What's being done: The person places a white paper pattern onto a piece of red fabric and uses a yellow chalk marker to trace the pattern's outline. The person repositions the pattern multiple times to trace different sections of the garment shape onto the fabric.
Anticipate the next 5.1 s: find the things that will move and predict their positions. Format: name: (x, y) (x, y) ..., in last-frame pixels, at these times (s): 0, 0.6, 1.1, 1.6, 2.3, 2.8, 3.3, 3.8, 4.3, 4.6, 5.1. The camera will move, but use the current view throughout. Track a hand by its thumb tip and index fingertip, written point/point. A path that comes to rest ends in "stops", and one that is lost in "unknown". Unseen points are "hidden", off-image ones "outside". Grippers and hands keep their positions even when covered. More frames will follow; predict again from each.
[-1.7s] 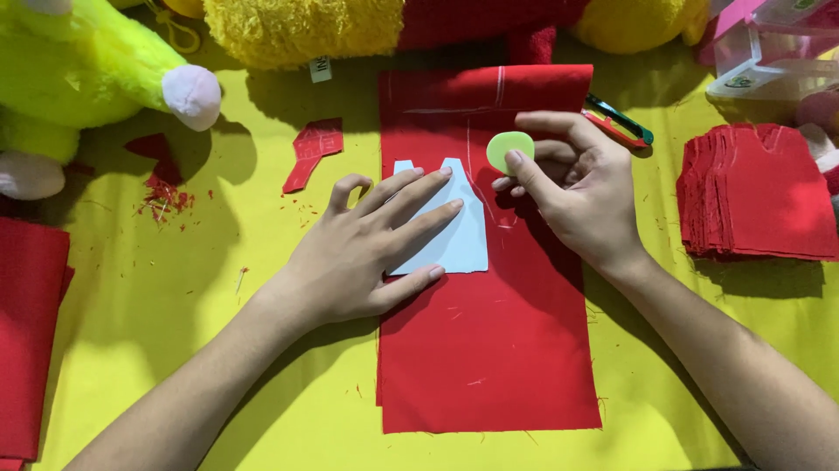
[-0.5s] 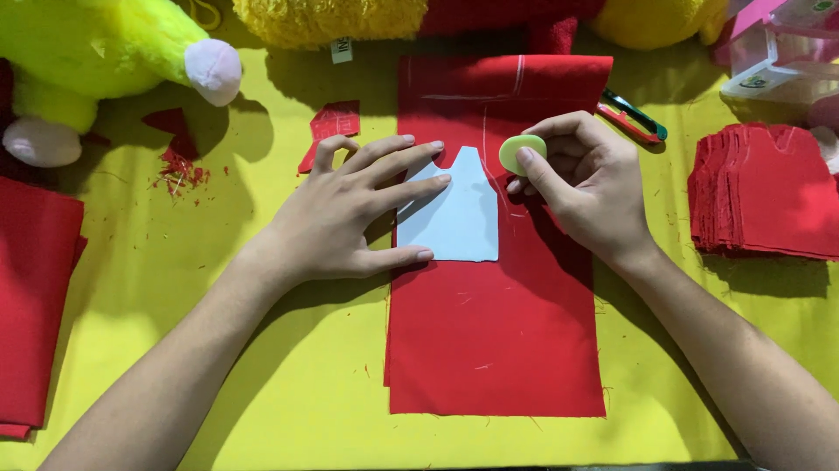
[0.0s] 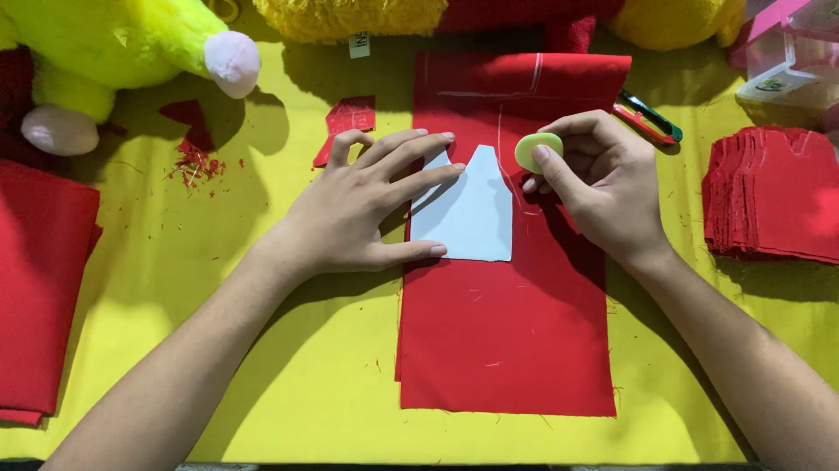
round yellow tailor's chalk: (537, 152) (541, 148) (536, 153) (531, 156) (532, 158) (516, 146) stops
left hand: (443, 254)/(462, 172) (454, 252)/(488, 193) (454, 245)/(485, 198) (456, 248)/(479, 196) (462, 261)/(487, 191) stops
right hand: (534, 151)/(543, 142) (536, 146)/(543, 135) (531, 148)/(537, 144) (527, 149)/(536, 151) (529, 150)/(533, 152) (512, 135)/(523, 144) stops

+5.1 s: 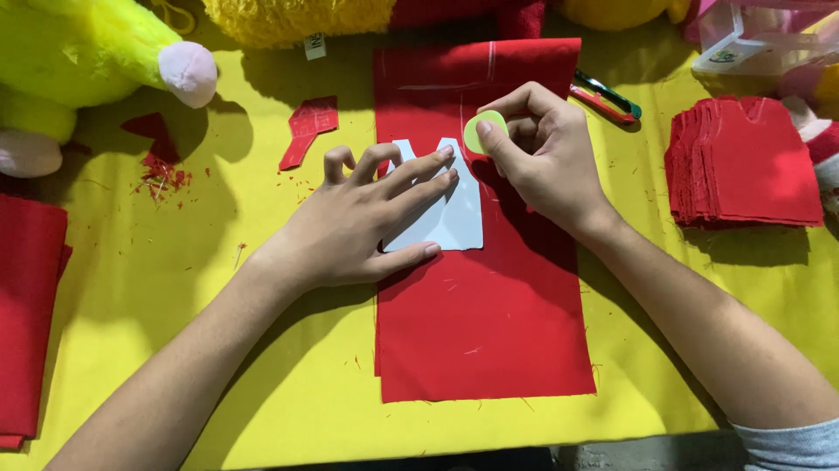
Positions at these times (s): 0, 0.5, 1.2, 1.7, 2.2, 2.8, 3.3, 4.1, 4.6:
round yellow tailor's chalk: (484, 132) (489, 131) (482, 134) (480, 137) (478, 136) (473, 134) (472, 133) (479, 154) (484, 159)
right hand: (478, 121)/(487, 127) (482, 119)/(491, 127) (474, 124)/(483, 132) (473, 127)/(482, 133) (471, 127)/(479, 131) (467, 124)/(477, 133) (466, 122)/(476, 131) (470, 152)/(486, 156) (472, 158)/(483, 164)

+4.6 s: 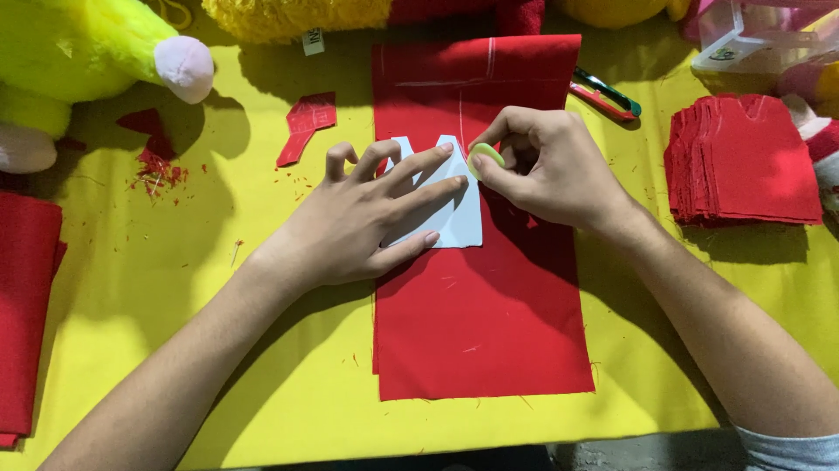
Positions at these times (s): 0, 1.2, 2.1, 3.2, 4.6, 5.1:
round yellow tailor's chalk: (484, 157) (478, 159) (469, 114) (502, 120) (466, 134) (470, 151)
right hand: (472, 156)/(483, 162) (473, 143)/(470, 161) (465, 98)/(454, 105) (515, 113)/(506, 118) (473, 127)/(458, 116) (474, 149)/(463, 152)

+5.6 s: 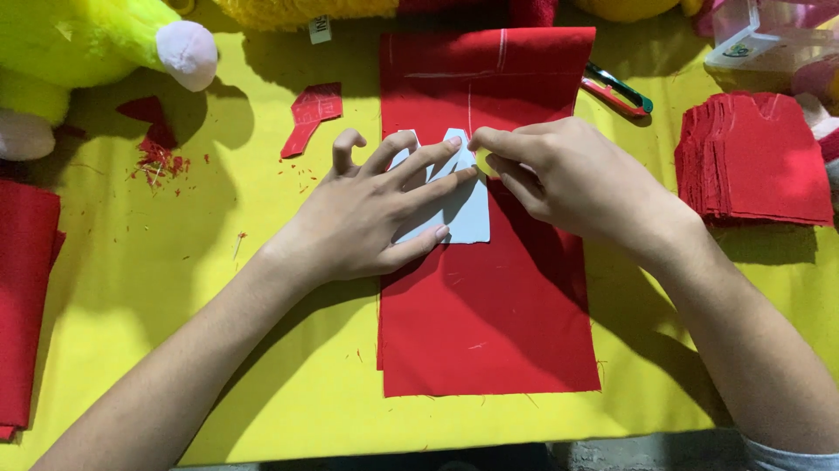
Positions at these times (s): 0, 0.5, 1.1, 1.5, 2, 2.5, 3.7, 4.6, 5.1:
round yellow tailor's chalk: (486, 161) (501, 163) (496, 172) (495, 173) (491, 191) (490, 218) (483, 242) (424, 248) (401, 249)
left hand: (444, 233)/(467, 171) (443, 233)/(468, 173) (445, 229)/(473, 178) (446, 229)/(472, 178) (445, 230)/(475, 177) (444, 232)/(472, 179) (438, 213)/(473, 181) (442, 218)/(475, 191) (445, 218)/(473, 195)
right hand: (488, 168)/(481, 157) (504, 165)/(504, 170) (508, 164)/(498, 187) (506, 166)/(508, 192) (497, 180)/(515, 209) (497, 227)/(520, 254) (499, 259)/(496, 245) (441, 256)/(435, 248) (411, 264)/(410, 248)

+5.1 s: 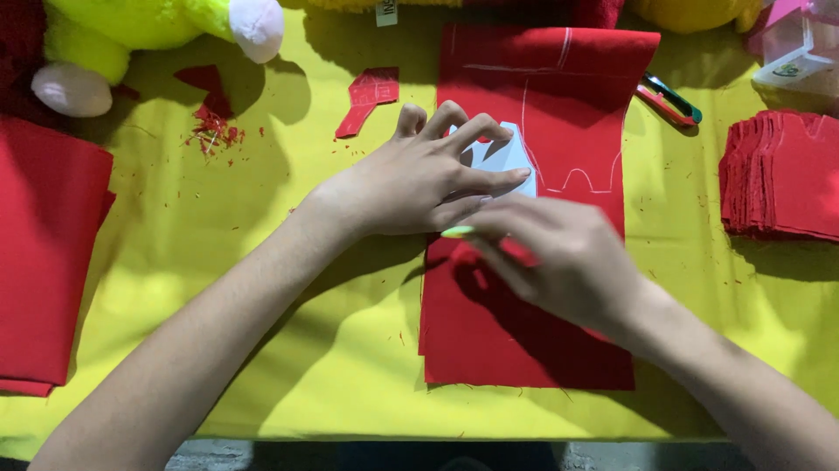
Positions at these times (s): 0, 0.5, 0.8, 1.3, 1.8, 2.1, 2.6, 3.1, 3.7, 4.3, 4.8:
round yellow tailor's chalk: (458, 232) (504, 230) (472, 234) (453, 236) (487, 217) (514, 209) (520, 204) (543, 133) (507, 90) (516, 101) (501, 86)
left hand: (497, 206)/(523, 186) (489, 202)/(525, 178) (488, 206)/(520, 185) (491, 205)/(519, 183) (495, 204)/(520, 182) (490, 203)/(517, 174) (482, 222)/(501, 179) (524, 248)/(506, 186) (525, 254)/(517, 147) (526, 260)/(515, 149) (525, 261)/(514, 157)
right hand: (466, 247)/(468, 231) (514, 236)/(518, 228) (489, 242)/(487, 234) (467, 241)/(467, 238) (501, 225)/(500, 212) (522, 216)/(523, 206) (524, 211)/(530, 196) (551, 135)/(542, 122) (523, 98)/(510, 86) (530, 105)/(520, 100) (514, 91)/(507, 84)

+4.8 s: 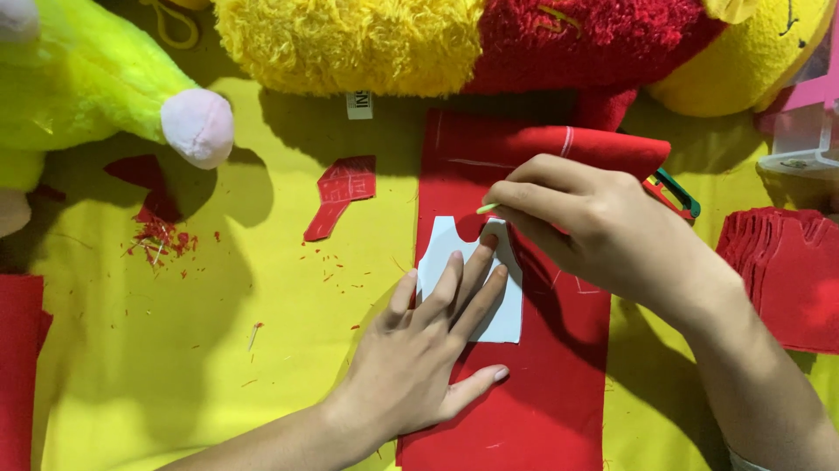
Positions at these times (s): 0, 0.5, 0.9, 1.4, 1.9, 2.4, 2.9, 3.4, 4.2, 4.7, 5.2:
round yellow tailor's chalk: (488, 208) (490, 225) (485, 238) (472, 239) (485, 233) (474, 239) (463, 230) (470, 219) (451, 204) (445, 209) (435, 208)
left hand: (505, 370)/(499, 264) (506, 369)/(497, 267) (505, 369)/(493, 269) (505, 368)/(493, 271) (504, 368)/(493, 269) (506, 370)/(490, 272) stops
right hand: (501, 217)/(494, 206) (519, 235)/(491, 215) (528, 251)/(483, 225) (490, 253)/(476, 238) (510, 238)/(479, 217) (490, 257)/(476, 236) (466, 237)/(463, 224) (464, 207)/(468, 220) (451, 209)/(445, 197) (454, 215)/(446, 200) (444, 217)/(438, 200)

